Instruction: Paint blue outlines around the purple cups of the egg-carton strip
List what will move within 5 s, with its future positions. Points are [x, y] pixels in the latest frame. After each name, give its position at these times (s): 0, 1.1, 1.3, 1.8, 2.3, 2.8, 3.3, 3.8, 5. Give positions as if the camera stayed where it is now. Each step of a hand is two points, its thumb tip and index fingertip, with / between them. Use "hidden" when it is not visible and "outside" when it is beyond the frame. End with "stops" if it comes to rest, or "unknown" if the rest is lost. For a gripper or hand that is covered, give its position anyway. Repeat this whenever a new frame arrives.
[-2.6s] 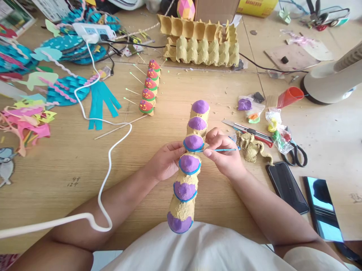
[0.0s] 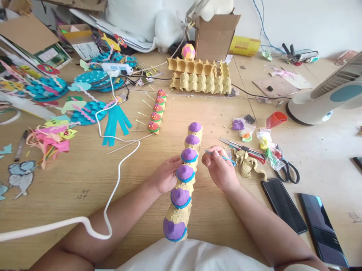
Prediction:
egg-carton strip with purple cups: [185, 176] [190, 177] stops
thin blue paintbrush: [219, 156] [212, 166] [212, 165] [212, 165] [211, 165] [211, 165] [211, 165] [212, 165] [215, 166]
right hand: [213, 151]/[209, 153] [198, 164]/[199, 163] [199, 164]/[199, 164] [200, 163]/[200, 164] [198, 164]/[198, 163] [199, 164]/[199, 163] [199, 164]/[198, 163] [199, 163]/[199, 163] [203, 159]/[199, 166]

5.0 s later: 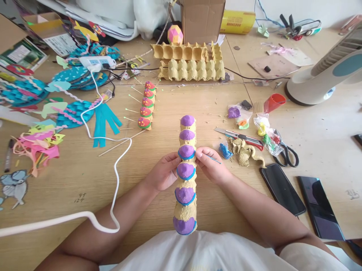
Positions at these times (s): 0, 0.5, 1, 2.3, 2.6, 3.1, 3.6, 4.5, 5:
egg-carton strip with purple cups: [186, 172] [186, 171] [177, 167] [178, 171] stops
thin blue paintbrush: [210, 157] [209, 157] [211, 158] [208, 150] stops
left hand: [184, 157]/[186, 155] [185, 157]/[185, 155] [180, 150]/[180, 156] [182, 153]/[185, 156] stops
right hand: [196, 151]/[194, 158] [197, 150]/[193, 158] [199, 155]/[201, 156] [195, 151]/[199, 155] [195, 151]/[200, 153] [195, 151]/[201, 154] [195, 152]/[200, 156] stops

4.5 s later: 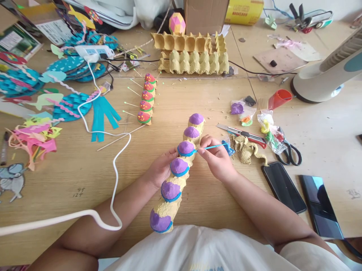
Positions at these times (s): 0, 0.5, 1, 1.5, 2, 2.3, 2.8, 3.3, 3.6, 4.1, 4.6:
egg-carton strip with purple cups: [179, 169] [179, 169] [179, 169] [180, 168] [181, 167] [181, 167] [184, 168] stops
thin blue paintbrush: [210, 148] [211, 149] [211, 149] [211, 150] [209, 153] [209, 156] [210, 155] [209, 156] [207, 158] stops
right hand: [198, 149]/[203, 152] [199, 150]/[204, 153] [197, 151]/[202, 155] [198, 151]/[203, 154] [195, 153]/[199, 157] [195, 155]/[200, 158] [194, 155]/[200, 158] [194, 155]/[199, 157] [192, 156]/[199, 159] stops

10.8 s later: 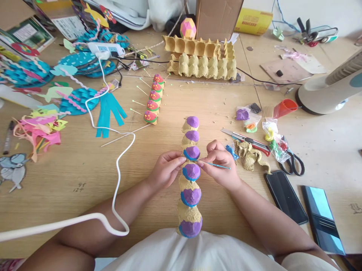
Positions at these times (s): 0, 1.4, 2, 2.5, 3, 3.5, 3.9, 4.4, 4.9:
left hand: [187, 157]/[187, 157] [186, 158]/[186, 163] [187, 159]/[188, 165] [188, 160]/[187, 165] [188, 160]/[186, 167] stops

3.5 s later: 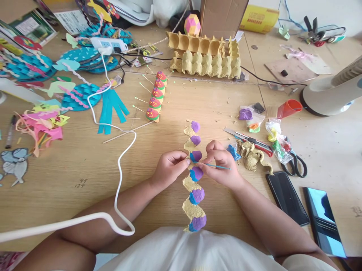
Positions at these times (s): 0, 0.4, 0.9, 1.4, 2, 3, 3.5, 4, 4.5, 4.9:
thin blue paintbrush: [213, 166] [212, 165] [211, 163] [212, 160] [214, 161] [215, 160] [221, 153] [216, 162] stops
left hand: [191, 160]/[188, 166] [191, 160]/[188, 167] [191, 160]/[188, 167] [191, 161]/[188, 168] [192, 163]/[189, 170] [194, 166]/[192, 172] [191, 156]/[191, 156] [192, 156]/[194, 157] [193, 157]/[195, 157] [191, 159]/[193, 160]
right hand: [198, 163]/[205, 168] [198, 162]/[205, 167] [199, 160]/[207, 165] [198, 159]/[205, 163] [199, 161]/[206, 164] [200, 160]/[208, 163] [210, 151]/[215, 155] [201, 160]/[206, 164] stops

